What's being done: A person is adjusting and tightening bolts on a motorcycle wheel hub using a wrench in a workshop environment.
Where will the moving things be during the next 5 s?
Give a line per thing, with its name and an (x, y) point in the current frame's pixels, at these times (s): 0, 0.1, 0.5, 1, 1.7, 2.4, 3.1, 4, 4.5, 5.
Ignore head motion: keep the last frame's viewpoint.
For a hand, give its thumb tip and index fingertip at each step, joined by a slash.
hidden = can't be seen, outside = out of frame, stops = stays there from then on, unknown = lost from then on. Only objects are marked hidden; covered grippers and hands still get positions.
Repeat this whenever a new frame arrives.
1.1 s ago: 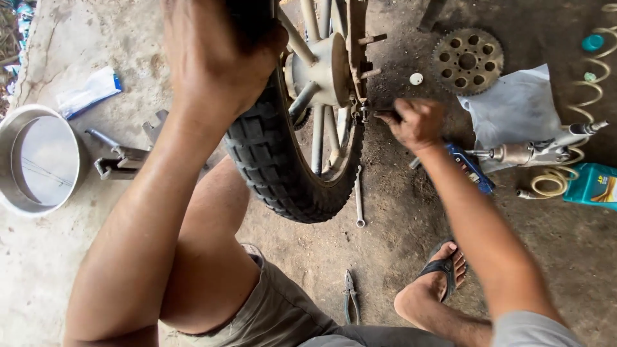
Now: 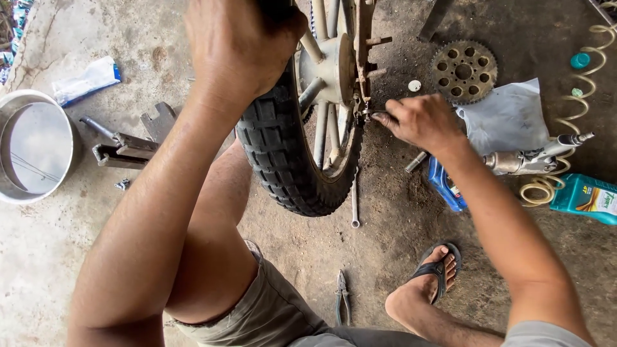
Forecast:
motorcycle wheel with knobby tire: (304, 96) (302, 100) (303, 100) (302, 100) (301, 98) (303, 100) (300, 98) hidden hidden (272, 130)
small metal wrench: (397, 113) (396, 111) (397, 107) (393, 110) (390, 112) (411, 97) (374, 124) (393, 113) (378, 117) (380, 116)
left hand: (288, 18)/(254, 16) (292, 16)/(257, 18) (288, 18)/(254, 21) (291, 17)/(255, 21) (266, 19)/(230, 25) (229, 114)/(207, 119) (205, 129)/(185, 133) unknown
right hand: (374, 119)/(397, 116) (384, 112)/(408, 116) (399, 109)/(387, 104) (377, 117)/(382, 106) (376, 115)/(385, 112) (380, 102)/(388, 107) (365, 121)/(357, 124) (382, 112)/(381, 110) (368, 115)/(366, 118) (371, 117)/(365, 117)

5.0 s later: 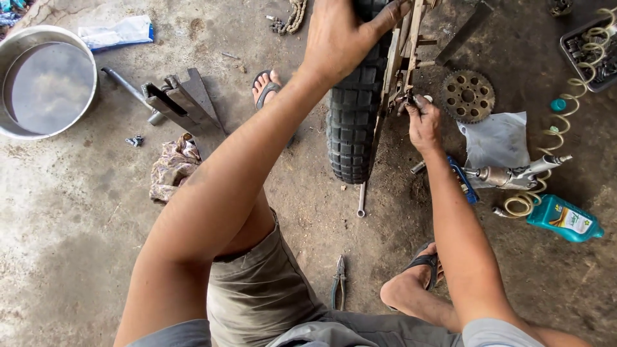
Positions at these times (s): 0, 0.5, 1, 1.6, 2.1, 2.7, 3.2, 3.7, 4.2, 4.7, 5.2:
small metal wrench: (415, 103) (420, 108) (417, 109) (424, 108) (447, 99) (417, 108) (426, 108) (425, 107) (423, 118) (414, 116) (417, 115)
left hand: (401, 8)/outside (391, 49)/(348, 14) (407, 45)/(365, 13) (411, 35)/(379, 10) (410, 35)/(379, 10) (411, 32)/(383, 8) (412, 32)/(381, 10) (411, 28)/(383, 10) (364, 39)/(330, 15) (324, 128)/(331, 113) (300, 159)/(306, 148)
right hand: (407, 103)/(401, 103) (409, 105)/(408, 101) (408, 103)/(401, 102) (420, 103)/(416, 94) (426, 105)/(431, 110) (410, 102)/(403, 105) (415, 109)/(413, 98) (426, 103)/(421, 99) (412, 118)/(417, 106) (401, 113)/(406, 114) (403, 113)/(407, 112)

